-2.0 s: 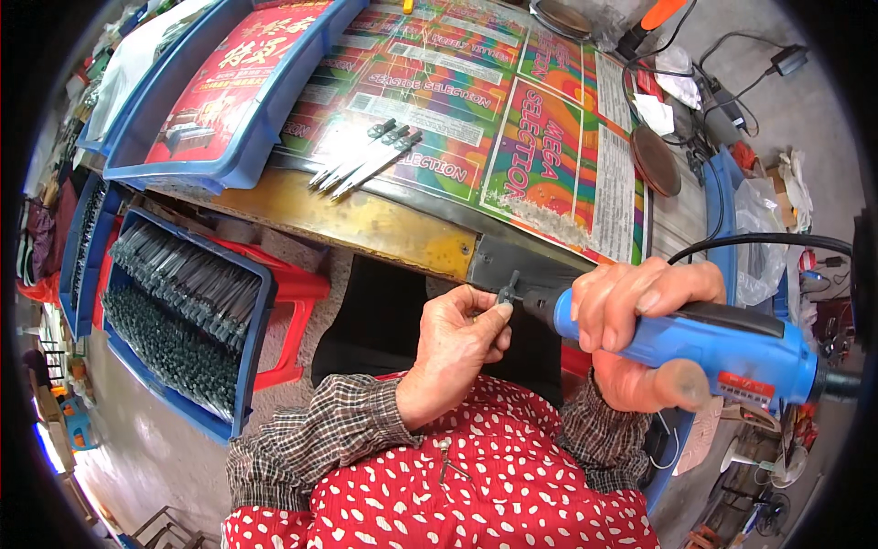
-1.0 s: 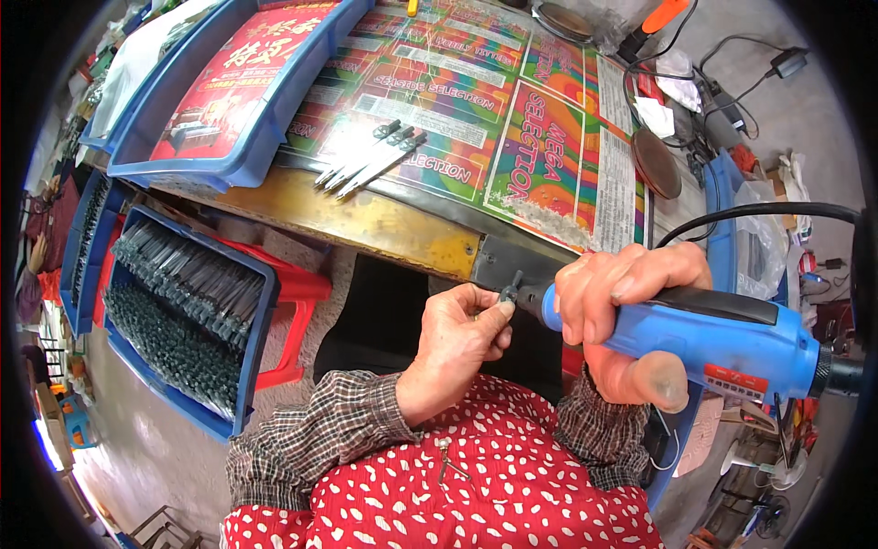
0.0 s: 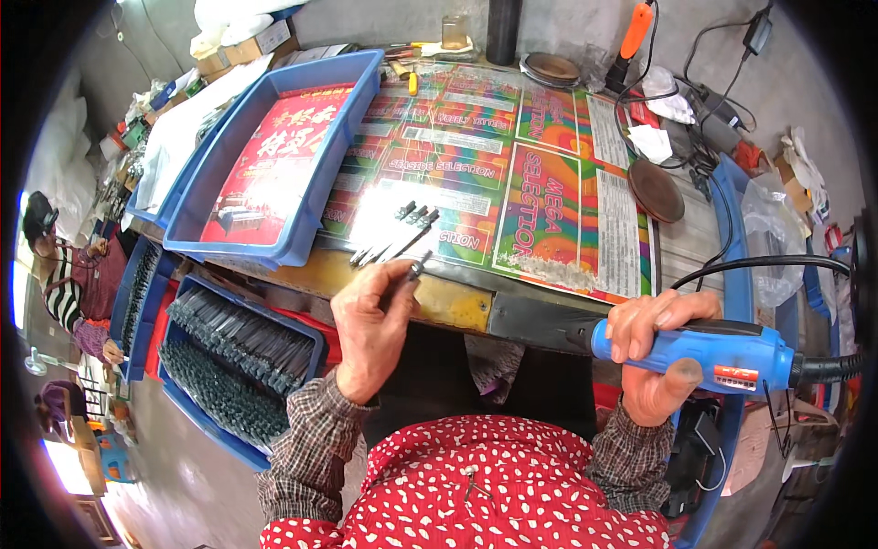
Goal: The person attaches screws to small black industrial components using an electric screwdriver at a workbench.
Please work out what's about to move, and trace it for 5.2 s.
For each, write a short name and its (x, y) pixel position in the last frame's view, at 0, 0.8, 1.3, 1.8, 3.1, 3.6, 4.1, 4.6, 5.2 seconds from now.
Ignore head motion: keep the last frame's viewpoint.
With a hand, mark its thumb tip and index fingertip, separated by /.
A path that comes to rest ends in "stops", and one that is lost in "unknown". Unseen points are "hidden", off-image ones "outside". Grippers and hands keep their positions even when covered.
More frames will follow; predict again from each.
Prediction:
blue electric screwdriver: (693, 351) (689, 343) (688, 341) (691, 338) (701, 342) (700, 335) (696, 340) stops
black-tipped metal rod component: (413, 272) (428, 263) (434, 281) (431, 243) (417, 245) stops
dark magnet with small screws: hidden hidden hidden hidden hidden hidden hidden (453, 349) (462, 390)
left hand: (407, 282)/(407, 265) (410, 275)/(414, 262) (424, 294)/(430, 281) (411, 255)/(417, 237) (428, 315)/(468, 323) (443, 312)/(462, 320) (451, 313)/(465, 330) (426, 336)/(453, 341) (443, 380)/(477, 349)
right hand: (685, 386)/(673, 309) (677, 366)/(665, 308) (677, 358)/(666, 305) (676, 355)/(667, 307) (696, 354)/(680, 307) (701, 345)/(685, 302) (703, 345)/(688, 305) (714, 350)/(691, 303) (715, 354)/(692, 304)

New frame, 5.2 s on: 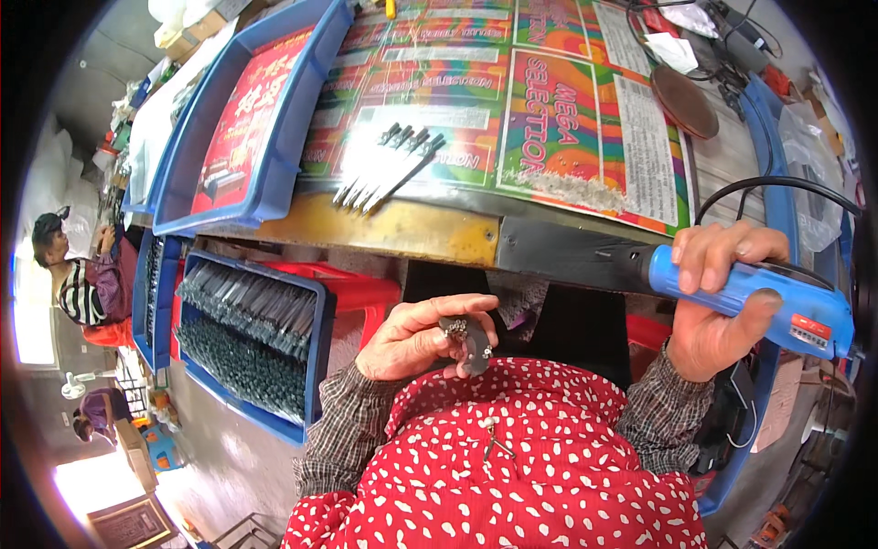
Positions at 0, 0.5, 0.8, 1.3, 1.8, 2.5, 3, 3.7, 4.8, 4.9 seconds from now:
blue electric screwdriver: (748, 295) (758, 305) (763, 304) (762, 304) (759, 309) (757, 311) stops
dark magnet with small screws: (468, 342) (493, 166) (514, 124) (560, 168) (525, 190) (518, 287) (523, 291) (485, 342) hidden hidden
left hand: (444, 332)/(485, 291) (503, 170)/(503, 148) (503, 123)/(510, 107) (548, 167)/(556, 142) (527, 199)/(521, 180) (533, 274)/(543, 253) (520, 270)/(530, 254) (474, 326)/(484, 317) (442, 258)/(460, 248) (442, 260)/(461, 251)
right hand: (776, 316)/(745, 242) (744, 309)/(734, 253) (739, 301)/(736, 253) (737, 299)/(737, 255) (734, 304)/(735, 261) (748, 318)/(736, 263) (747, 316)/(736, 261) (763, 314)/(744, 258) (754, 319)/(732, 267) (752, 319)/(732, 266)

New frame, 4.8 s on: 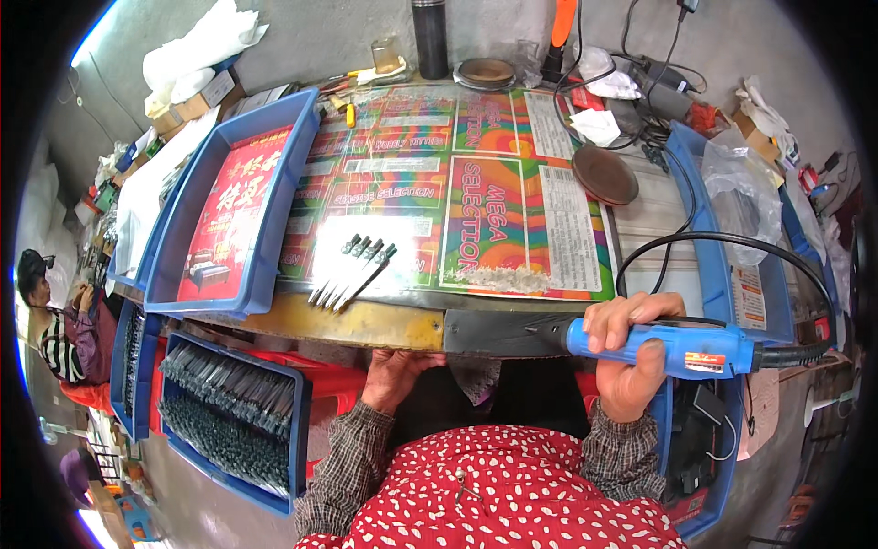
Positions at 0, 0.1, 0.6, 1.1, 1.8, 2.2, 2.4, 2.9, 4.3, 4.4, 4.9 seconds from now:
blue electric screwdriver: (661, 344) (662, 345) (661, 346) (661, 348) (662, 346) (663, 346) (662, 346) (658, 342) (680, 323) (677, 320) (661, 314)
left hand: (404, 344)/(419, 334) (404, 345)/(420, 337) (403, 349)/(416, 337) (402, 355)/(413, 340) (392, 361)/(407, 341) (394, 366)/(408, 343) (392, 368)/(407, 345) (402, 367)/(416, 340) (460, 302)/(472, 285) (463, 300)/(472, 285) (460, 291)/(471, 276)
right hand: (658, 349)/(640, 313) (656, 349)/(640, 312) (648, 351)/(641, 312) (645, 351)/(638, 314) (649, 351)/(641, 316) (651, 353)/(642, 317) (651, 351)/(643, 315) (658, 355)/(655, 315) (700, 333)/(681, 290) (690, 331)/(675, 285) (688, 324)/(662, 273)

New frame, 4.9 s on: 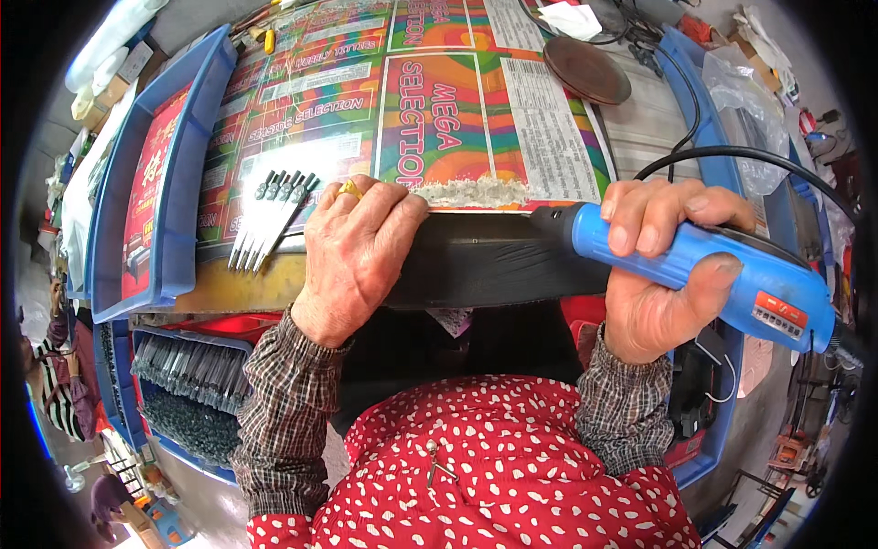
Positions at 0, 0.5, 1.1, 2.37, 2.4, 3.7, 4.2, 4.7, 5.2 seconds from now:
blue electric screwdriver: (700, 265) (695, 266) (722, 287) (746, 133) (737, 122) (623, 44) (630, 53) (635, 63) (639, 73)
left hand: (405, 223)/(416, 202) (407, 209)/(414, 199) (403, 201)/(410, 191) (398, 202)/(404, 191) (397, 204)/(404, 192) (406, 227)/(412, 210) stops
right hand: (741, 288)/(699, 200) (749, 297)/(702, 204) (774, 325)/(736, 238) (722, 93)/(729, 95) (715, 85)/(723, 89) (615, 65)/(641, 54) (628, 73)/(645, 66) (600, 45)/(609, 35) (568, 36)/(575, 31)

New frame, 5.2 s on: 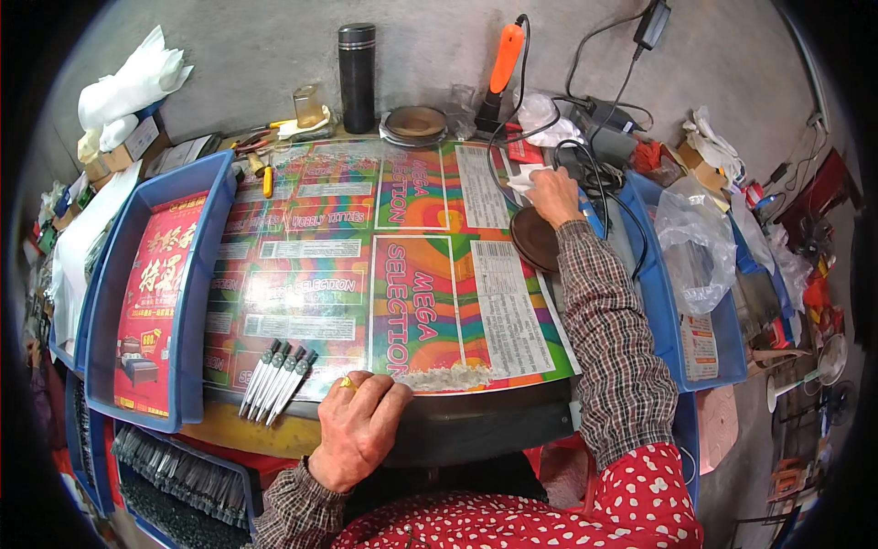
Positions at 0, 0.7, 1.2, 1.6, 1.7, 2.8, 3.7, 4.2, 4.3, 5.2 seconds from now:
white tissue: (527, 180) (552, 262) (435, 397) (382, 363) (387, 363) (437, 358) (638, 409) (626, 387) (603, 367) (622, 410)
left hand: (392, 402)/(402, 390) (390, 379)/(391, 376) (385, 358)/(382, 353) (371, 353)/(370, 346) (385, 374)/(381, 367) (380, 364)/(381, 360) (376, 361)/(377, 357) (376, 362)/(378, 360) (375, 362)/(377, 359) (396, 398)/(400, 385)
right hand: (530, 192)/(536, 186) (581, 267)/(585, 247) (440, 435)/(440, 414) (347, 427)/(348, 400) (328, 452)/(334, 405) (385, 440)/(405, 364) (617, 425)/(622, 413) (611, 404)/(610, 393) (593, 385)/(593, 375) (617, 424)/(616, 413)

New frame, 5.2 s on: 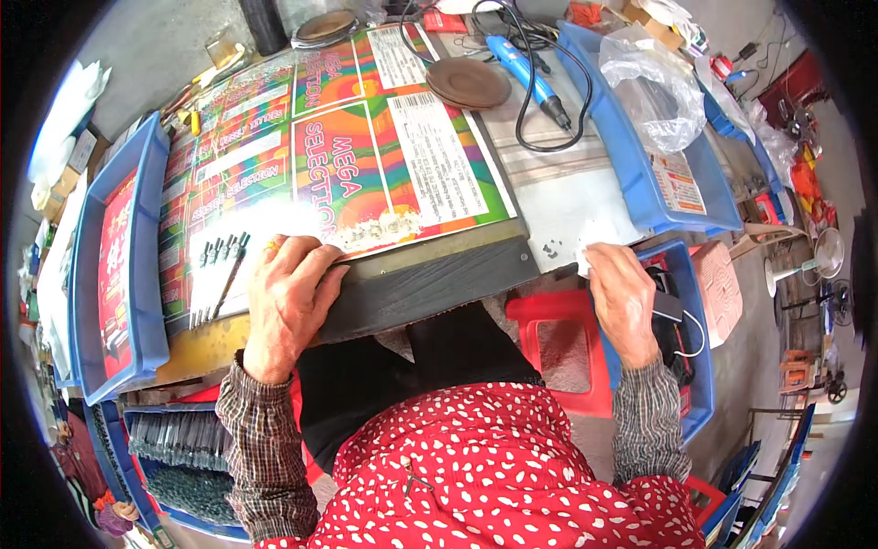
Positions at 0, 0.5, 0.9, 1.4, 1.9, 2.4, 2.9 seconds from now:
white tissue: (595, 244) (567, 148) (494, 22) (437, 39) (399, 37) stops
left hand: (333, 270)/(331, 252) (347, 277)/(347, 257) (351, 275)/(347, 256) (350, 280)/(344, 256) (243, 286)/(226, 269) (251, 271)/(232, 261) (242, 264)/(239, 264)
right hand: (597, 269)/(592, 254) (573, 128)/(574, 112) (500, 15)/(504, 1) (443, 41)/(445, 18) (417, 86)/(412, 56) (414, 175)/(399, 139) (412, 209)/(397, 184)

